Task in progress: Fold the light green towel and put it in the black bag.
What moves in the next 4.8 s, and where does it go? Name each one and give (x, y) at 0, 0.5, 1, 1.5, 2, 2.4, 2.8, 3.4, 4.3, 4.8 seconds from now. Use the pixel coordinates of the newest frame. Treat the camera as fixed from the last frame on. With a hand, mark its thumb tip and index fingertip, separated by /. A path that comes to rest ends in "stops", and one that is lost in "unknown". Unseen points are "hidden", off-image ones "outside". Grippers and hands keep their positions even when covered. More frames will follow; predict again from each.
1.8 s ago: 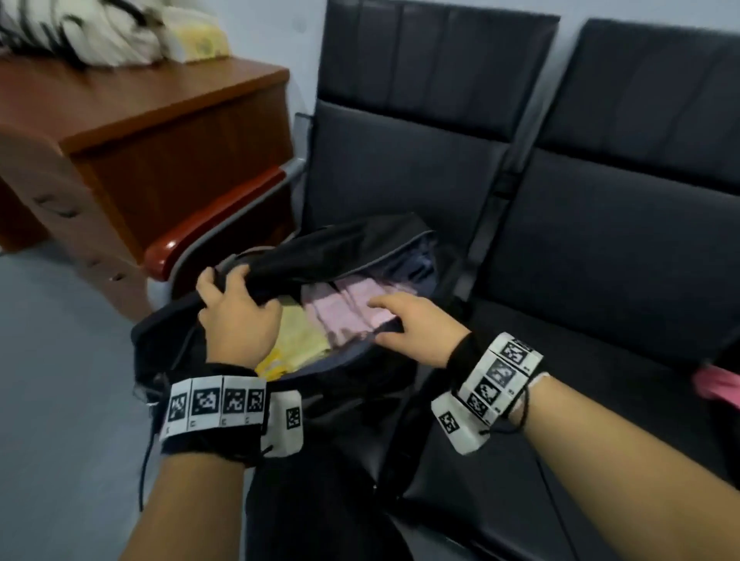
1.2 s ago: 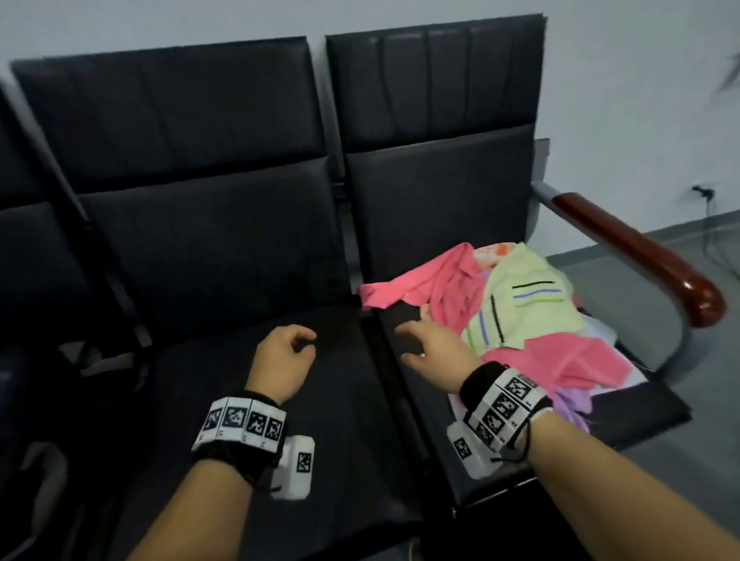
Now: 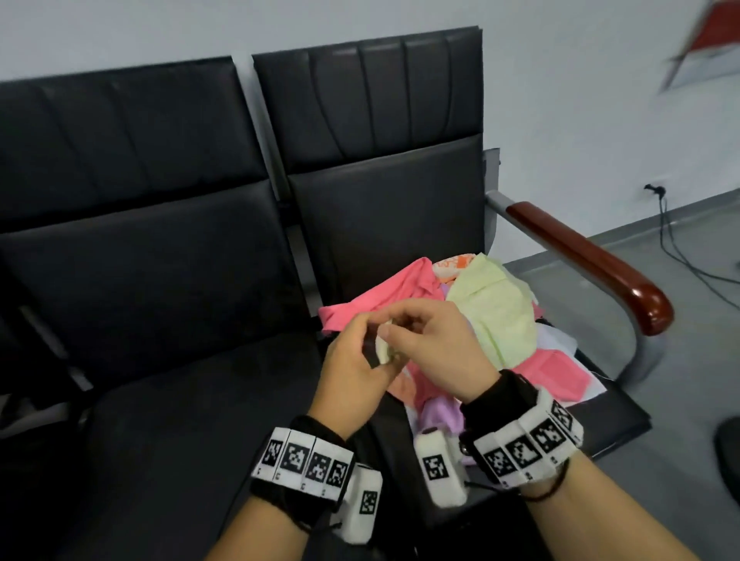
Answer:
light green striped towel: (488, 315) (339, 441) outside outside outside outside outside outside outside outside
left hand: (408, 353)/(397, 317) (215, 416)/(228, 415) outside outside outside outside outside outside outside outside/(70, 544)
right hand: (385, 331)/(371, 322) (316, 418)/(312, 405) (291, 457)/(275, 465) outside outside outside (245, 518)/(239, 530) outside (251, 521)/(229, 532) outside

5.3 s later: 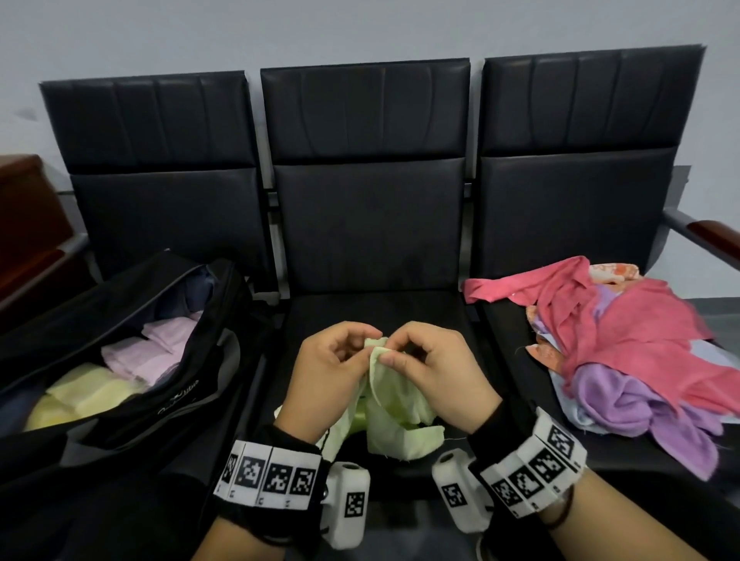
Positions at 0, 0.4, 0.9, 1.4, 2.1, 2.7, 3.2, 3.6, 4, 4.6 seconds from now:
light green striped towel: (387, 411) (384, 417) (360, 401) (337, 375) (346, 349) (359, 291) (376, 402) (382, 433) (381, 419) (384, 420)
left hand: (381, 349)/(383, 338) (381, 362)/(389, 343) (326, 318)/(332, 308) (251, 292)/(254, 282) (185, 273)/(185, 258) (229, 245)/(232, 235) (267, 401)/(275, 394) (276, 414)/(285, 407) (291, 380)/(296, 377) (296, 404)/(301, 388)
right hand: (378, 357)/(386, 360) (375, 355)/(384, 357) (403, 420)/(417, 415) (454, 366)/(459, 363) (494, 269)/(495, 260) (482, 218)/(485, 200) (482, 381)/(477, 372) (475, 383)/(470, 373) (465, 362)/(460, 353) (456, 385)/(459, 376)

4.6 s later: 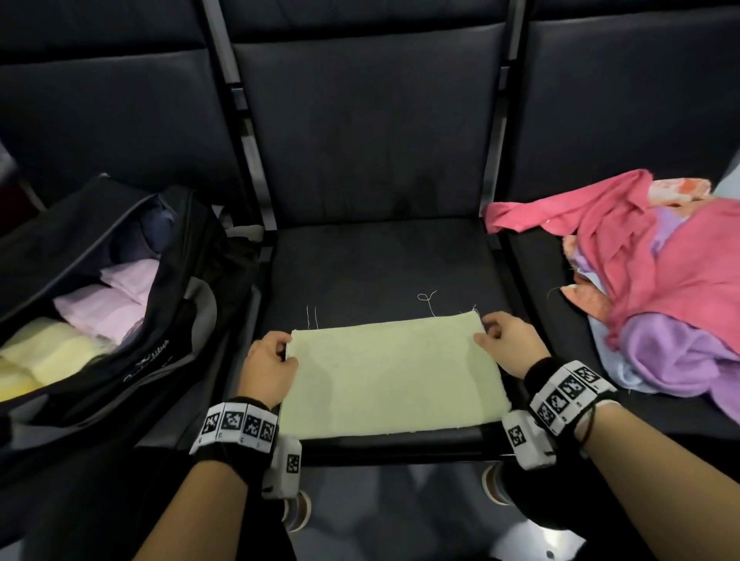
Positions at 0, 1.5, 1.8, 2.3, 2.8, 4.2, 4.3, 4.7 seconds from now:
light green striped towel: (391, 377) (365, 393) (365, 390) (367, 381) (368, 376) (392, 389) (392, 392) (392, 411)
left hand: (289, 361)/(294, 342) (341, 389)/(338, 366) (326, 385)/(329, 353) (352, 418)/(367, 397) (346, 406)/(364, 402) (352, 375)/(340, 375) (352, 378)/(339, 378) (363, 399)/(363, 348)
right hand: (475, 336)/(480, 325) (387, 374)/(383, 352) (404, 399)/(389, 385) (410, 437)/(382, 420) (411, 433)/(390, 406) (421, 372)/(431, 367) (420, 375)/(432, 370) (420, 399)/(429, 382)

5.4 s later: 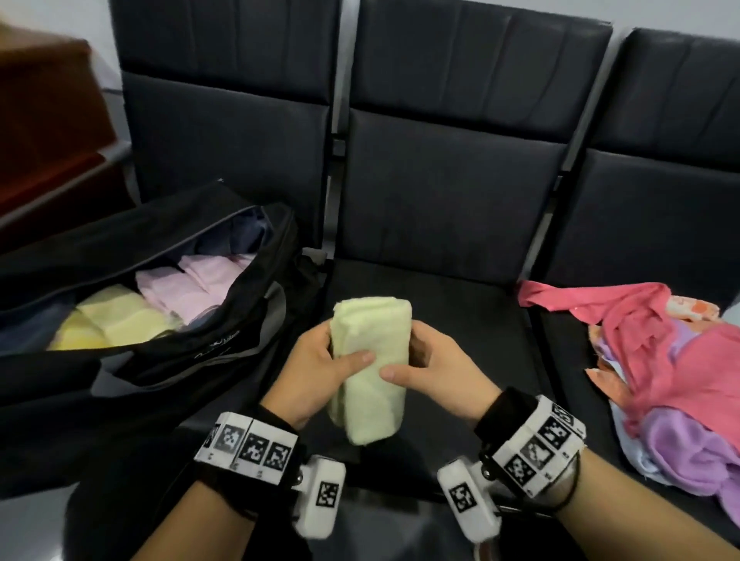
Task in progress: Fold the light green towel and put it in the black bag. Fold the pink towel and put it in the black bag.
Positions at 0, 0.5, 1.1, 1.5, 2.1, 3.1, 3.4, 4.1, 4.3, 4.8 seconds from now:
light green striped towel: (371, 368) (192, 316) (58, 295) (38, 317) (1, 335) outside hidden hidden hidden hidden
pink towel: (703, 376) (703, 376) (703, 376) (703, 376) (703, 376) (703, 376) (703, 376) (703, 376) (703, 376) (729, 389)
black duffel bag: (145, 318) (145, 318) (187, 326) (189, 329) (112, 291) (90, 288) (69, 295) (198, 327) stops
left hand: (375, 356)/(371, 326) (197, 303)/(187, 284) outside outside outside outside outside (545, 334)/(554, 330) (614, 358)/(626, 355) (654, 388)/(670, 380)
right hand: (381, 370)/(385, 326) (211, 318)/(214, 289) (73, 297)/(83, 278) (64, 332)/(56, 314) (13, 334)/(32, 327) (13, 317)/(19, 317) (145, 291)/(140, 279) (633, 384)/(617, 361) (724, 410)/(706, 381) outside/(729, 398)

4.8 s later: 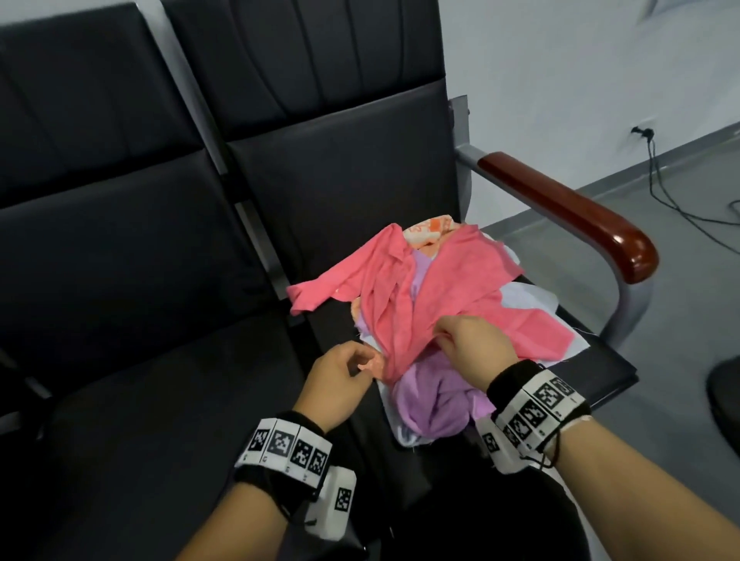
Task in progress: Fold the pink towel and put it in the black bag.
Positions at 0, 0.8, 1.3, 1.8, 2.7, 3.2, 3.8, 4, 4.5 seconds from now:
pink towel: (472, 295) (402, 372) (334, 411) (308, 445) (208, 514) (145, 547) (142, 554) (180, 538) (198, 550)
left hand: (368, 373)/(376, 357) (206, 429)/(223, 436) (72, 510)/(92, 518) outside outside outside outside outside outside
right hand: (439, 335)/(434, 336) (256, 448)/(238, 439) outside outside outside outside (110, 550)/outside outside outside

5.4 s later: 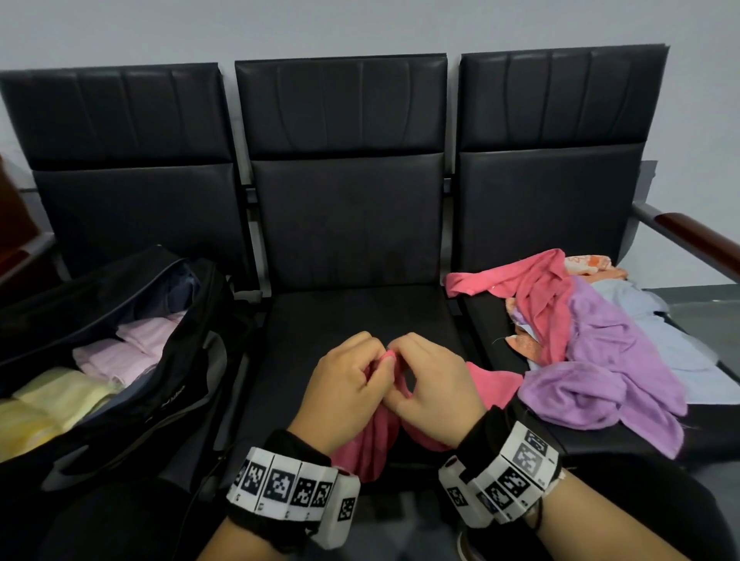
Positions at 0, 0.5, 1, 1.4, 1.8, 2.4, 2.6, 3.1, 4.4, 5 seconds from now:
pink towel: (387, 426) (400, 407) (390, 370) (393, 373) (373, 422) (374, 430) (369, 427) (367, 430) (350, 348) (366, 369)
left hand: (390, 358)/(377, 379) (382, 361)/(365, 384) (278, 302)/(274, 329) (333, 283)/(330, 289) (356, 354)/(369, 329) (386, 362)/(386, 342) (382, 361)/(388, 345) (367, 365)/(385, 355) (201, 302)/(217, 279) (227, 278)/(245, 267)
right hand: (382, 379)/(387, 368) (434, 374)/(428, 363) (504, 353)/(488, 338) (470, 322)/(469, 298) (421, 383)/(393, 366) (383, 368)/(389, 373) (380, 367)/(390, 371) (383, 385)/(382, 384) (487, 290)/(483, 287) (472, 254)/(465, 249)

